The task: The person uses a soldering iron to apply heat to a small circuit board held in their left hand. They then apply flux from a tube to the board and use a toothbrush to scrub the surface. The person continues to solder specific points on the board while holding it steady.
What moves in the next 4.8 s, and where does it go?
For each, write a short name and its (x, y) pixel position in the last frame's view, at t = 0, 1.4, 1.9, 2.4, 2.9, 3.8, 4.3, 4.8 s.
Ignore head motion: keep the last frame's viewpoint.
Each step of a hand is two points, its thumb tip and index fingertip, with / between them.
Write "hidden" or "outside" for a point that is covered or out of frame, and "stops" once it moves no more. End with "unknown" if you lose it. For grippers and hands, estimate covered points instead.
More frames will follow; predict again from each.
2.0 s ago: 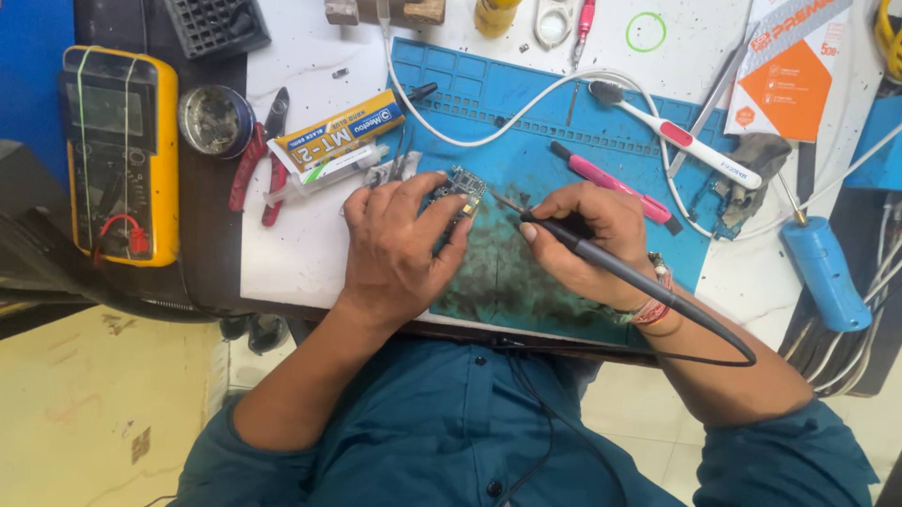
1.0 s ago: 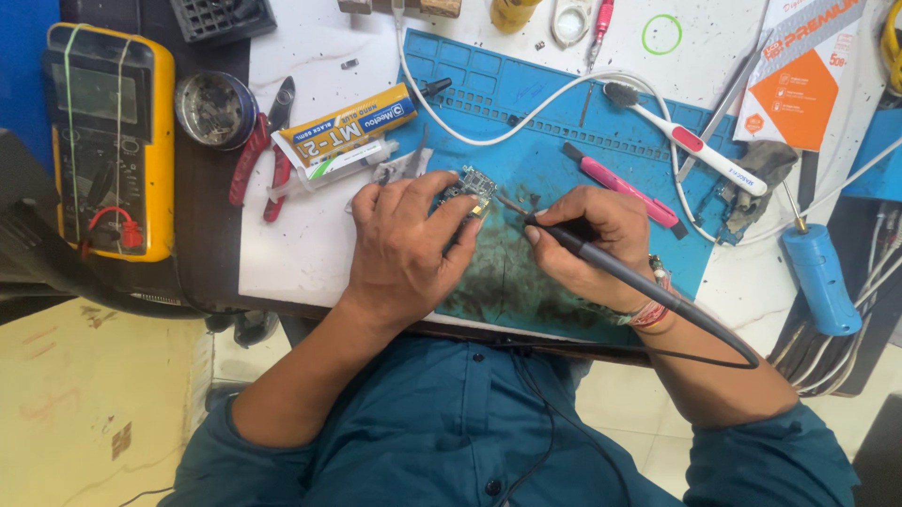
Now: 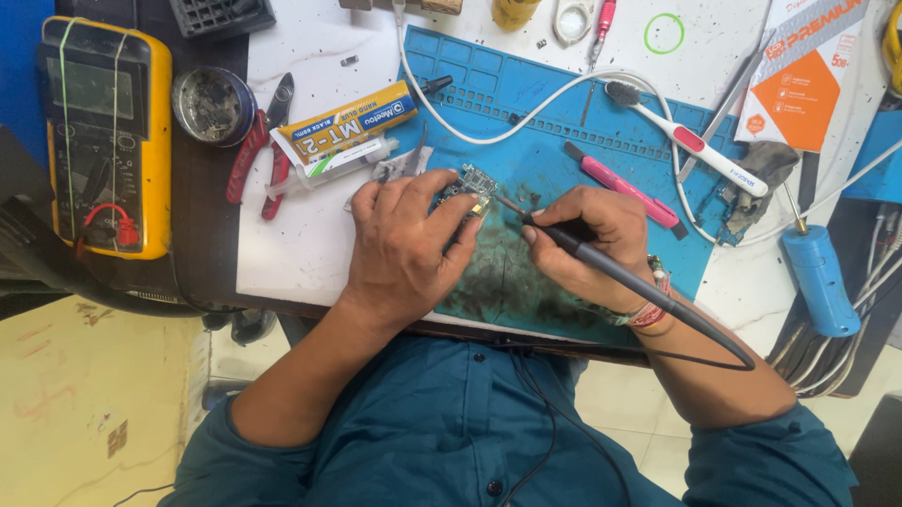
right hand: (515, 224)/(528, 209) (508, 213)/(520, 201) (511, 218)/(521, 204) (525, 234)/(536, 224) (528, 236)/(537, 225) (529, 235)/(538, 224) (524, 239)/(535, 230) (519, 226)/(528, 214)

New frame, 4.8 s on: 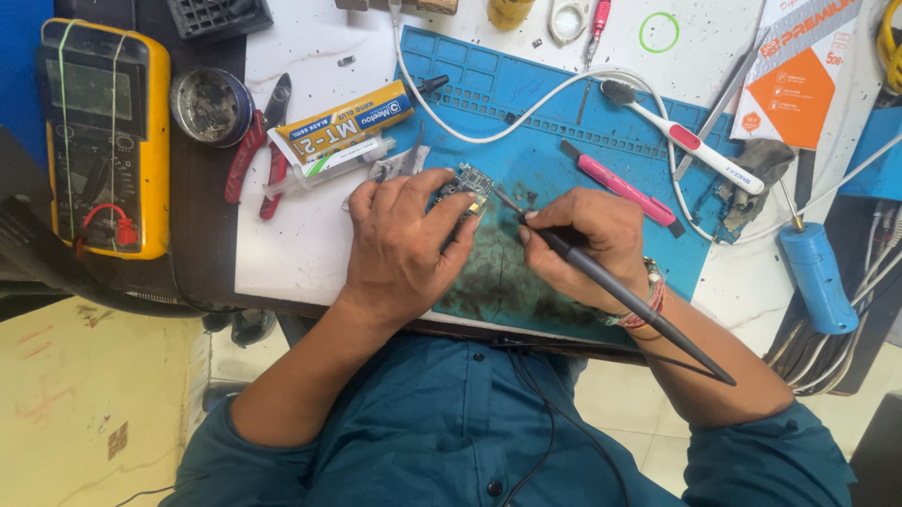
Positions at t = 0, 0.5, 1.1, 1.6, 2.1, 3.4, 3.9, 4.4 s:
black soldering iron: (591, 268) (590, 267) (589, 267) (589, 268) (589, 269) (487, 189) hidden hidden
left hand: (473, 225)/(466, 198) (472, 226)/(466, 197) (472, 226)/(466, 197) (472, 225)/(466, 196) (472, 225)/(466, 196) (444, 287)/(466, 261) (244, 318)/(252, 288) (182, 313)/(75, 310)
right hand: (517, 225)/(526, 213) (511, 221)/(522, 209) (510, 219)/(519, 206) (526, 232)/(535, 221) (524, 235)/(533, 224) (370, 153)/(395, 141) outside unknown

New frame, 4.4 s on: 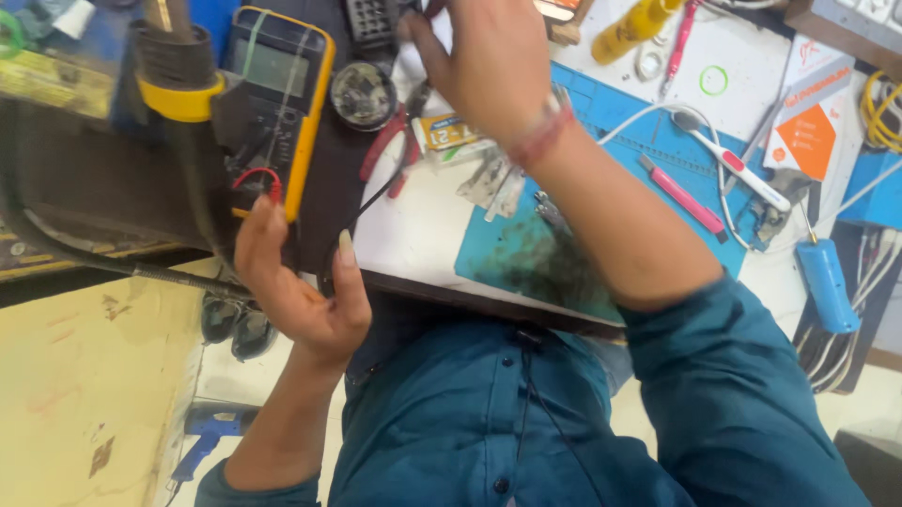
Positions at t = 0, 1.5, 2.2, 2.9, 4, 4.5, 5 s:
small circuit board: (550, 211) (550, 211) (550, 211) (550, 211) (550, 211) (550, 211) (551, 187)
white and red toothbrush: (733, 162) (737, 153) (687, 182) (677, 188) (718, 168) (672, 192) (662, 188)
yellow squeeze bottle: (633, 28) hidden (653, 60) (642, 76) (655, 33) stops
left hand: (344, 253)/(285, 225) (665, 48)/(655, 35) (621, 53)/(674, 18) (626, 58)/(654, 35) (662, 60)/(658, 7) (573, 220)/(566, 155) (567, 221)/(571, 177)

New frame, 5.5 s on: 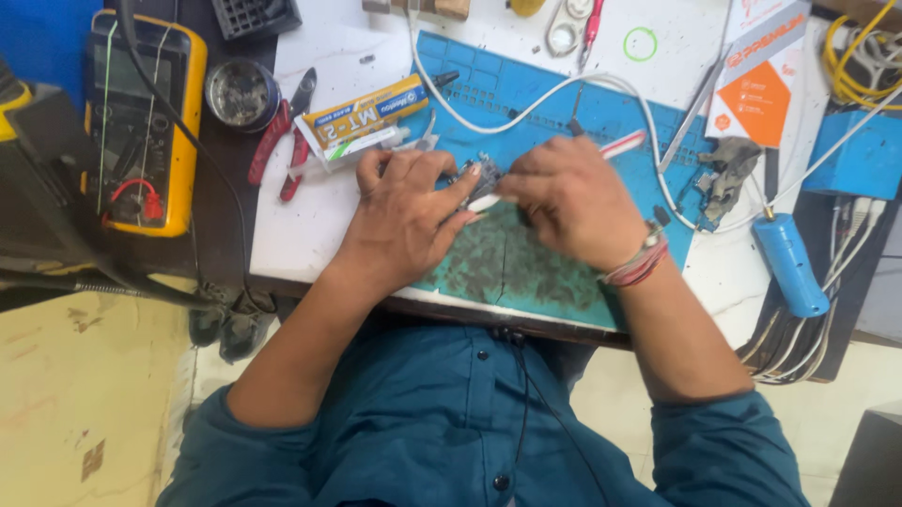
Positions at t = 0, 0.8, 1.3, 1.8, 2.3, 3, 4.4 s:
white and red toothbrush: (557, 170) (596, 160) (561, 174) (557, 188) (588, 159) (596, 161) (602, 151)
left hand: (472, 219)/(475, 173) (472, 217)/(477, 173) (496, 261)/(476, 168) (494, 260)/(475, 169) (495, 257)/(475, 171) (494, 255)/(477, 171) (494, 249)/(478, 170)
right hand: (542, 194)/(516, 185) (554, 174)/(535, 169) (529, 201)/(506, 193) (523, 210)/(502, 202) (541, 189)/(521, 177) (544, 176)/(532, 169) (547, 175)/(539, 169)

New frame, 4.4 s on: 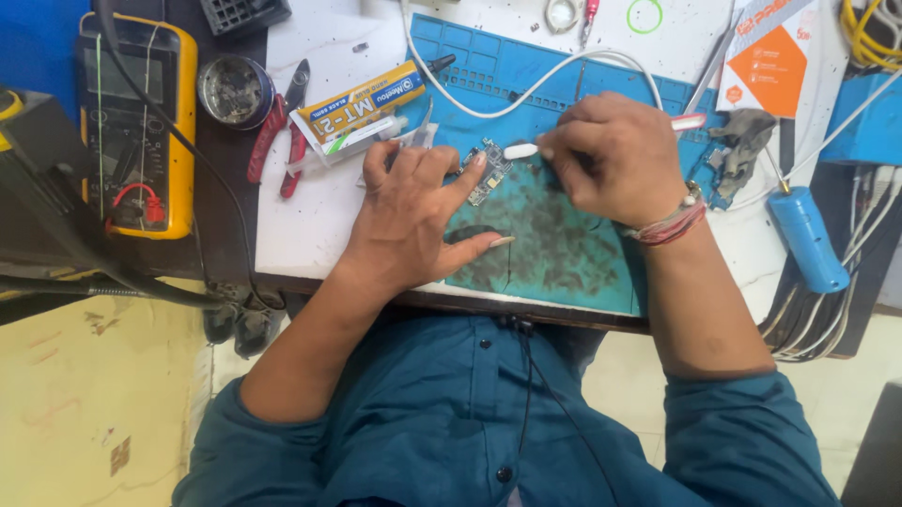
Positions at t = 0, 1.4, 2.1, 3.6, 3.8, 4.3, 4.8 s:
small circuit board: (482, 172) (473, 187) stops
white and red toothbrush: (606, 137) (576, 172) (583, 170) (580, 169) (563, 189) (564, 192) (568, 185)
left hand: (498, 241)/(479, 160) (484, 225)/(477, 130) (483, 223)/(478, 130) (484, 225)/(478, 142) stops
right hand: (550, 163)/(542, 157) (506, 181)/(503, 169) (508, 180)/(502, 173) (504, 190)/(497, 183) (502, 204)/(492, 197) (505, 206)/(494, 197) (511, 205)/(501, 196)

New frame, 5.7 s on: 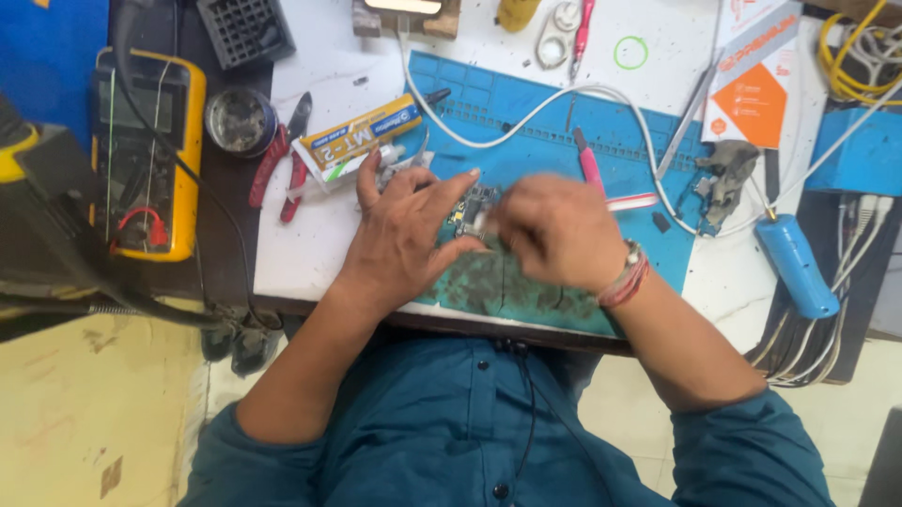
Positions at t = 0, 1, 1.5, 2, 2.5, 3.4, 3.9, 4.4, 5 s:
white and red toothbrush: (567, 210) (601, 173) (663, 117) stops
pink utility knife: (591, 170) (591, 187) (591, 194) hidden hidden hidden (574, 173) hidden hidden
left hand: (482, 248)/(472, 166) (483, 246)/(471, 169) (483, 249)/(472, 172) (484, 250)/(472, 175) (485, 259)/(469, 185) (485, 256)/(474, 174) stops
right hand: (507, 228)/(498, 222) (533, 161)/(527, 154) (573, 149)/(593, 145) (514, 185)/(516, 169) (504, 200)/(500, 188) (513, 192)/(509, 187) (515, 197)/(505, 189) (511, 197)/(499, 188) (508, 199)/(497, 188)

